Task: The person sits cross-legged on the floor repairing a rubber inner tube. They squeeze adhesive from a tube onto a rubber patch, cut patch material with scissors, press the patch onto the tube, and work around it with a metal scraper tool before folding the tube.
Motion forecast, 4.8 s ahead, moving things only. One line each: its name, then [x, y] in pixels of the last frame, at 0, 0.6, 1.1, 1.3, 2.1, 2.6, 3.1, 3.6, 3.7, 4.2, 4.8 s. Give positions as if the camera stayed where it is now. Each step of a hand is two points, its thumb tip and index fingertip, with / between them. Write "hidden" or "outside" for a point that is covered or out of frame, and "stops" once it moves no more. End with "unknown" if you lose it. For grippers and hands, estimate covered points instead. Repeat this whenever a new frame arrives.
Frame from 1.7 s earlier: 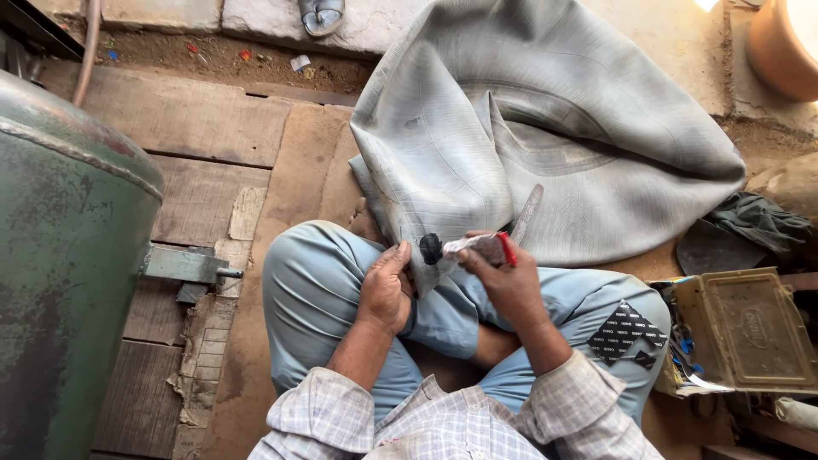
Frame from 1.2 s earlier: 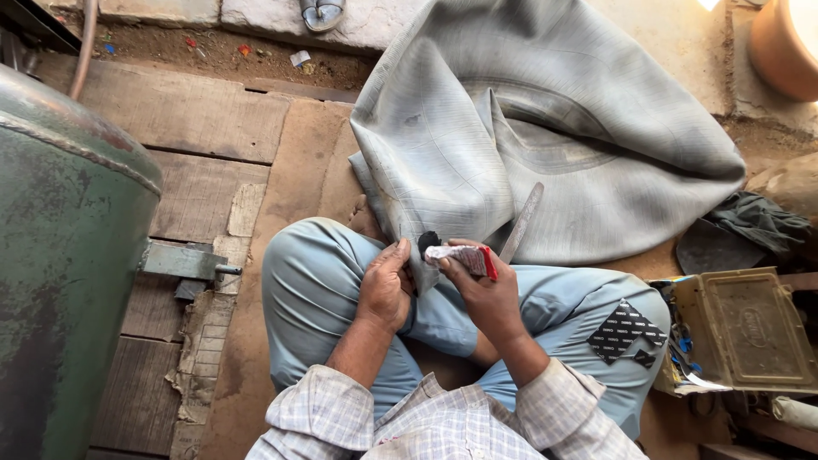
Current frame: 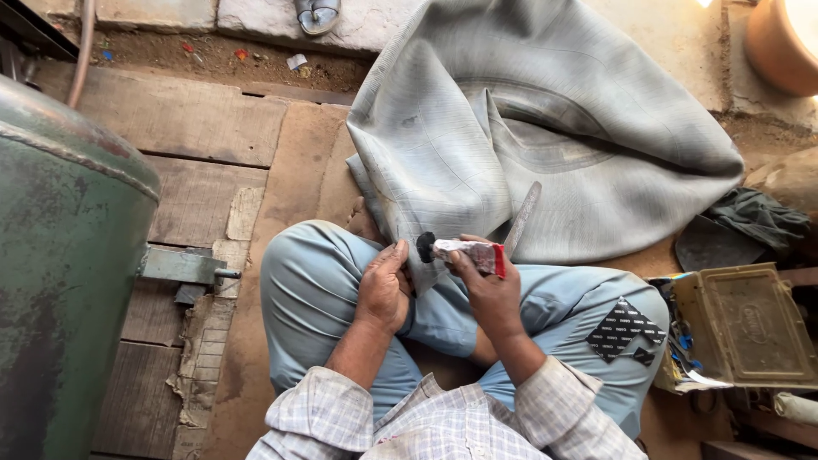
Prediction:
silver and red adhesive tube: [472, 254] [467, 244] [468, 230] [457, 242] [462, 243] [463, 233] [456, 246] [473, 238] [472, 231] [467, 240] [476, 233]
right hand: [456, 253]/[460, 238] [453, 245]/[456, 228] [446, 238]/[450, 226] [436, 250]/[440, 236] [441, 250]/[444, 241] [445, 241]/[448, 233] [438, 251]/[440, 238] [449, 246]/[451, 235] [451, 239]/[454, 230] [450, 247]/[453, 235] [455, 242]/[457, 230]

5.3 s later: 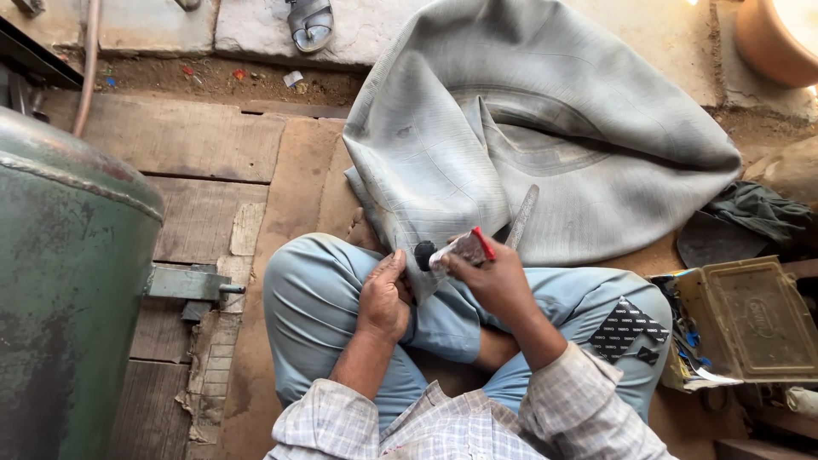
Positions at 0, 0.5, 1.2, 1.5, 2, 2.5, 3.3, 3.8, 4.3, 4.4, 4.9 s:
silver and red adhesive tube: [465, 249] [482, 254] [734, 324] [687, 327] [679, 336] stops
large metal scissors: hidden hidden [664, 441] [664, 441] [664, 441] [664, 441] hidden hidden [664, 361] [584, 320] [471, 310]
small black rubber patch: [644, 355] [644, 355] [644, 355] [644, 355] [652, 356] [526, 319] [381, 237] [372, 231] [385, 250] [399, 262] [428, 281]
left hand: [396, 251]/[414, 247] [398, 249]/[418, 245] [401, 249]/[416, 239] [405, 246]/[418, 238] [393, 270]/[391, 255] [524, 321]/[523, 318] [377, 243]/[379, 236] [366, 231]/[368, 229] [380, 249]/[382, 249] [394, 265]/[396, 263] [429, 287]/[431, 284]
right hand: [447, 260]/[450, 253] [468, 266]/[470, 256] [721, 339]/[732, 334] [707, 336]/[708, 329] [658, 359]/[664, 346] [561, 332]/[559, 316] unknown

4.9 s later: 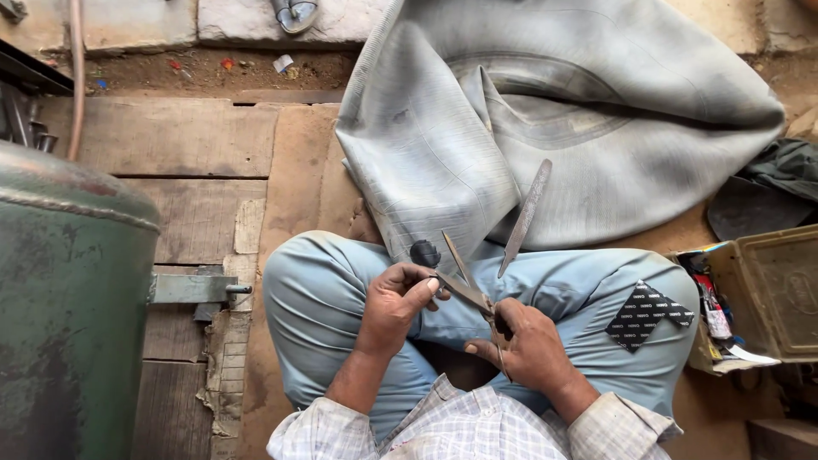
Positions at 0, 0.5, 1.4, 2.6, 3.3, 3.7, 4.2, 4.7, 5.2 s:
large metal scissors: [481, 302] [493, 298] [494, 295] [496, 299] [502, 292] [489, 302] [489, 300] [490, 300] [508, 293]
small black rubber patch: [433, 275] [450, 268] [448, 262] [452, 263] [451, 259] [440, 265] [436, 266] [438, 265] [444, 263]
left hand: [433, 284]/[435, 279] [461, 272]/[464, 264] [458, 269]/[462, 263] [460, 269]/[463, 266] [458, 267]/[458, 257] [467, 274]/[457, 236] [464, 280]/[460, 239] [463, 280]/[461, 238] [461, 270]/[460, 241]
right hand: [466, 351]/[499, 327] [469, 343]/[505, 323] [469, 338]/[507, 329] [470, 340]/[508, 329] [473, 335]/[503, 327] [465, 346]/[498, 320] [465, 344]/[498, 322] [466, 344]/[508, 333] [478, 326]/[506, 322]

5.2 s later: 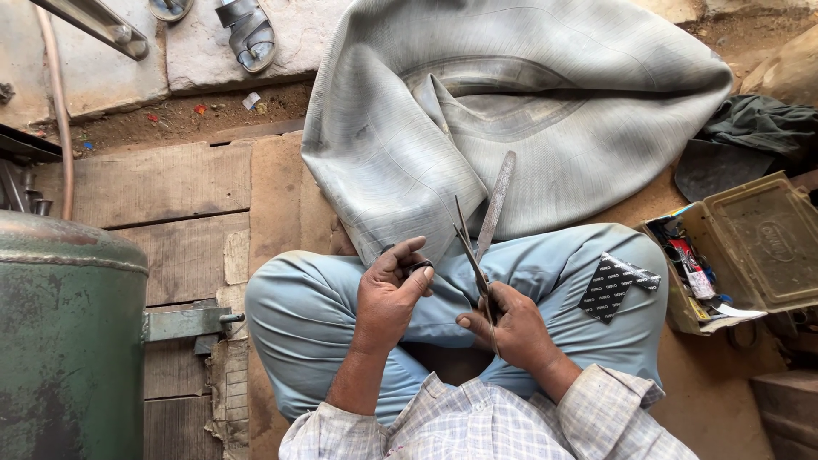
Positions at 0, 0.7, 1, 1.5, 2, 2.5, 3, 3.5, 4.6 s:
large metal scissors: [482, 285] [478, 284] [477, 284] [465, 294] [464, 294] [465, 294] [466, 295] [477, 288] [465, 295]
left hand: [429, 269]/[425, 242] [412, 257]/[410, 252] [415, 259]/[407, 246] [427, 268]/[428, 257] stops
right hand: [456, 321]/[486, 314] [455, 317]/[488, 322] [454, 323]/[486, 322] [444, 339]/[477, 316] [445, 338]/[482, 321] [444, 338]/[484, 321] [444, 336]/[484, 322] [450, 328]/[483, 316] [442, 337]/[477, 316]

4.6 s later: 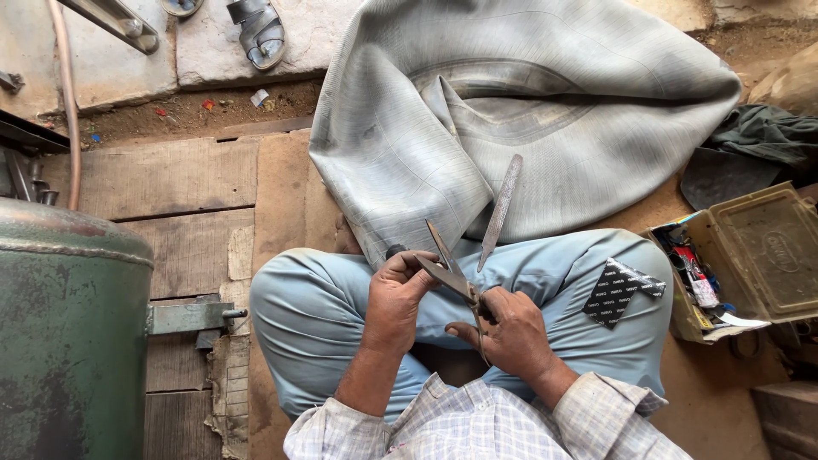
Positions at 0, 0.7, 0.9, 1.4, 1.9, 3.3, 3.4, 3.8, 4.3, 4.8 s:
large metal scissors: [470, 295] [471, 295] [471, 295] [472, 297] [471, 296] [553, 252] [635, 248] [707, 367] [702, 396] [675, 404]
right hand: [446, 336]/[482, 317] [448, 334]/[485, 321] [448, 336]/[486, 322] [450, 330]/[487, 322] [446, 340]/[484, 321] [550, 287]/[525, 301] [636, 279]/[618, 283] [686, 375]/[707, 401] [683, 410]/[713, 415] [695, 298]/[707, 299]

